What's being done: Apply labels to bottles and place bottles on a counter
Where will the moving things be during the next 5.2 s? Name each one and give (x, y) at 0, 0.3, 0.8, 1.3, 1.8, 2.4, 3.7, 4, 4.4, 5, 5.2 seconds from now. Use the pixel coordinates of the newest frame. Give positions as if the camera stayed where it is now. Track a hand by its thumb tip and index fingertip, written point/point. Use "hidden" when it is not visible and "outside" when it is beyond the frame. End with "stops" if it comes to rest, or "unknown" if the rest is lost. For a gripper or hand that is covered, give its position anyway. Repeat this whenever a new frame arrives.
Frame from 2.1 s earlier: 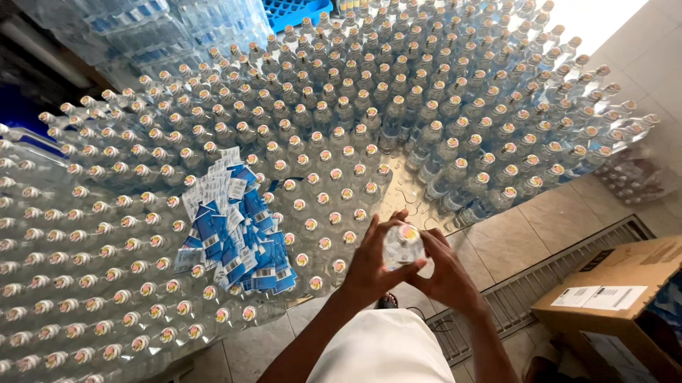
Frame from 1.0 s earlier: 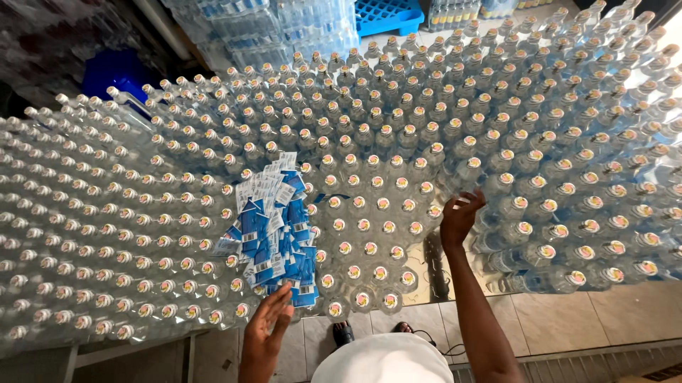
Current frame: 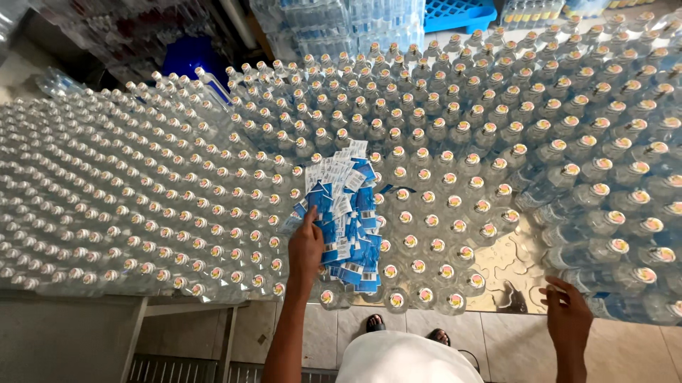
clear capped bottle: (504, 222) (504, 222) (504, 222) (504, 222) (504, 222) (510, 232) (487, 281) (459, 271) (446, 273) (476, 282) (512, 283)
blue and white label sleeve: (318, 200) (318, 202) (313, 212) (388, 237) (500, 312) (494, 295) (501, 308) (469, 302) (458, 305) (488, 316) (511, 315)
left hand: (316, 226)/(314, 207) (319, 226)/(317, 210) (304, 215)/(302, 211) (394, 247)/(385, 235) (496, 314)/(502, 299) (495, 288)/(487, 283) (501, 298)/(473, 254) (463, 263)/(455, 240) (445, 258)/(450, 241) (483, 267)/(481, 248) (531, 296)/(508, 254)
right hand: (551, 289)/(547, 280) (544, 297)/(539, 288) (543, 296)/(537, 286) (526, 296)/(523, 284) (512, 324)/(503, 310) (498, 242)/(511, 219) (500, 327)/(495, 263) (457, 318)/(469, 266) (444, 323)/(462, 271) (470, 331)/(489, 283) (507, 327)/(528, 279)

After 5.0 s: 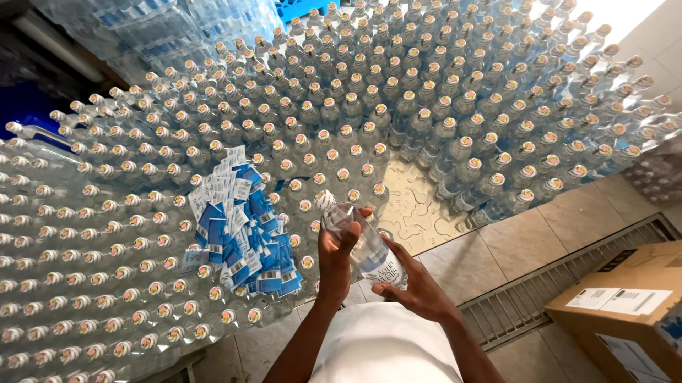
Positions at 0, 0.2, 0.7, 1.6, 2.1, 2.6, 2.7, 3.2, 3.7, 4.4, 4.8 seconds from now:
clear capped bottle: (359, 243) (384, 230) (428, 198) hidden hidden hidden hidden hidden hidden hidden hidden
clear capped bottle: (381, 241) (381, 241) (381, 241) (381, 241) (381, 241) (381, 241) (381, 241) (381, 241) (381, 241) (397, 238) (403, 238)
blue and white label sleeve: (382, 267) (395, 258) (423, 212) hidden hidden hidden hidden hidden hidden hidden hidden
blue and white label sleeve: hidden hidden hidden hidden (204, 218) (206, 220) (211, 225) (211, 233) (341, 238) (356, 237) (356, 220)
left hand: (357, 227)/(356, 210) (401, 235)/(379, 206) (432, 224)/(409, 188) (250, 259)/(236, 243) (212, 242)/(200, 227) (212, 227)/(203, 225) (217, 225)/(208, 222) (215, 234)/(204, 233) (333, 244)/(324, 243) (345, 236)/(343, 237) (351, 226)/(350, 231)
right hand: (372, 287)/(379, 237) (398, 269)/(404, 220) (417, 211)/(438, 187) (405, 180)/(423, 162) (421, 223)/(435, 205) (416, 212)/(421, 194) (411, 212)/(414, 197) (409, 231)/(406, 218) (418, 241)/(401, 228) (398, 252)/(403, 224) (404, 257)/(411, 220)

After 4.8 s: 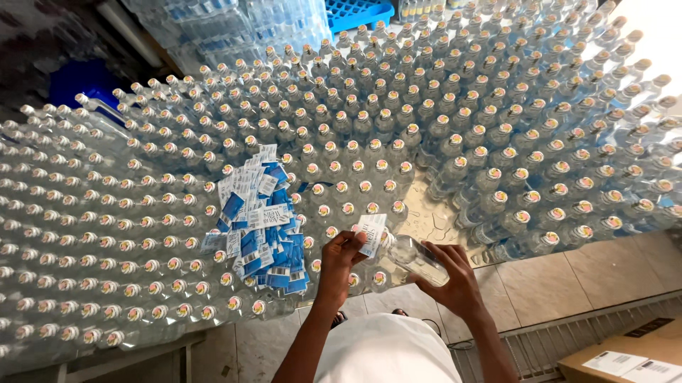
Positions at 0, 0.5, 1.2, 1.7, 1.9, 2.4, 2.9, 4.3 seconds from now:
clear capped bottle: (413, 259) (405, 253) (403, 233) (409, 234) (418, 235) (448, 235) (457, 201) hidden
clear capped bottle: (395, 214) (395, 214) (395, 214) (395, 214) (395, 214) (395, 214) (395, 214) (422, 229)
blue and white label sleeve: (370, 233) (395, 245) (417, 247) (431, 253) (434, 252) (442, 245) hidden hidden
left hand: (364, 237)/(362, 243) (397, 265)/(380, 236) (404, 220)/(389, 204) (399, 226)/(384, 211) (425, 225)/(401, 204) (454, 266)/(437, 216) (258, 273)/(251, 253) (316, 215)/(317, 217)
right hand: (412, 277)/(424, 242) (401, 282)/(424, 231) (411, 268)/(420, 217) (426, 273)/(428, 226) (430, 275)/(437, 225) (433, 247)/(457, 240) (444, 205)/(477, 203) (420, 247)/(432, 215)

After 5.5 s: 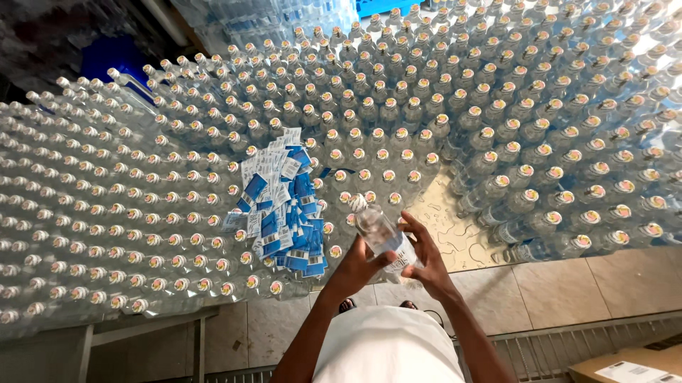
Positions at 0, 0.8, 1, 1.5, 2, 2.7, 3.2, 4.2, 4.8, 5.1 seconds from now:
clear capped bottle: (382, 236) (395, 230) (410, 233) (490, 249) (534, 249) hidden hidden hidden hidden hidden
clear capped bottle: (401, 227) (401, 227) (401, 227) (401, 227) (401, 227) (401, 227) (401, 227) (443, 235) (444, 246) (431, 257)
blue and white label sleeve: (395, 254) (407, 257) (419, 258) (483, 257) (519, 250) hidden hidden hidden hidden hidden
blue and white label sleeve: hidden hidden hidden hidden hidden (275, 194) (283, 200) (386, 210) (391, 213) (400, 232)
left hand: (396, 258)/(380, 230) (399, 221)/(392, 204) (424, 234)/(410, 208) (474, 266)/(469, 231) (360, 239)/(359, 220) (279, 204)/(278, 189) (278, 197)/(270, 190) (371, 201)/(374, 206) (379, 214)/(388, 207) (387, 239)/(386, 232)
right hand: (404, 276)/(405, 214) (404, 274)/(416, 224) (423, 271)/(435, 224) (470, 256)/(493, 246) (514, 252)/(553, 257) (485, 262)/(507, 257) (413, 251)/(417, 221) (448, 262)/(457, 227) (448, 270)/(454, 231) (435, 280)/(444, 242)

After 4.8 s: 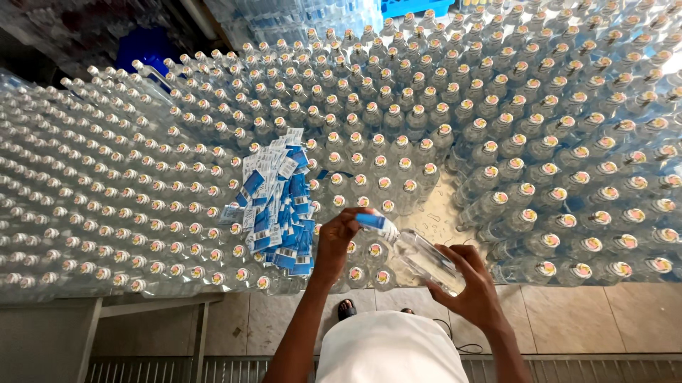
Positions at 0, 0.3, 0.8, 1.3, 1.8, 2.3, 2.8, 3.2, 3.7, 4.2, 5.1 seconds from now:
clear capped bottle: (425, 261) (410, 270) (394, 271) (404, 268) (398, 263) (401, 272) (398, 273) (373, 280) (355, 265) (345, 253) (447, 270)
blue and white label sleeve: (372, 222) (374, 243) (362, 243) (328, 236) (339, 234) (369, 247) (386, 257) (378, 284) (359, 271) (352, 273) (443, 281)
left hand: (358, 223)/(370, 216) (360, 249)/(361, 242) (355, 255)/(348, 218) (336, 233)/(331, 205) (348, 243)/(353, 204) (370, 254)/(371, 229) (395, 277)/(374, 213) (384, 277)/(381, 234) (362, 252)/(363, 227) (348, 241)/(347, 216) (459, 289)/(457, 232)
right hand: (428, 285)/(438, 246) (414, 294)/(425, 256) (396, 293)/(409, 258) (405, 293)/(418, 255) (407, 289)/(414, 250) (409, 298)/(411, 260) (403, 302)/(418, 247) (386, 316)/(411, 239) (358, 292)/(375, 241) (350, 293)/(372, 241) (441, 288)/(453, 269)

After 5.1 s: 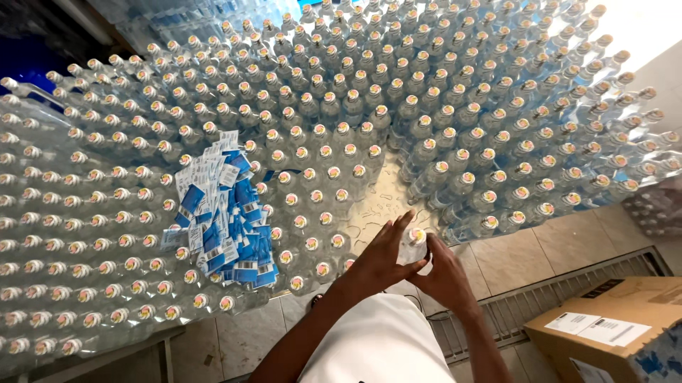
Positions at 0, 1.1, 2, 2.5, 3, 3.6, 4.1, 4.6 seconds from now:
clear capped bottle: (372, 161) (372, 161) (372, 161) (378, 171) (376, 245) (332, 250) (314, 263) (330, 244)
blue and white label sleeve: hidden (188, 238) (259, 252) (324, 259) (320, 226) (332, 233) (330, 267) (352, 262)
left hand: (428, 264)/(415, 210) (188, 249)/(170, 226) (245, 251)/(246, 243) (315, 259)/(303, 245) (307, 222)/(306, 220) (324, 240)/(315, 216) (325, 233)/(314, 218) (327, 216)/(314, 201)
right hand: (410, 266)/(417, 246) (395, 242)/(415, 225) (374, 221)/(379, 202) (371, 183)/(385, 160) (380, 260)/(385, 227) (342, 274)/(365, 218) (315, 274)/(335, 213) (350, 282)/(359, 226)

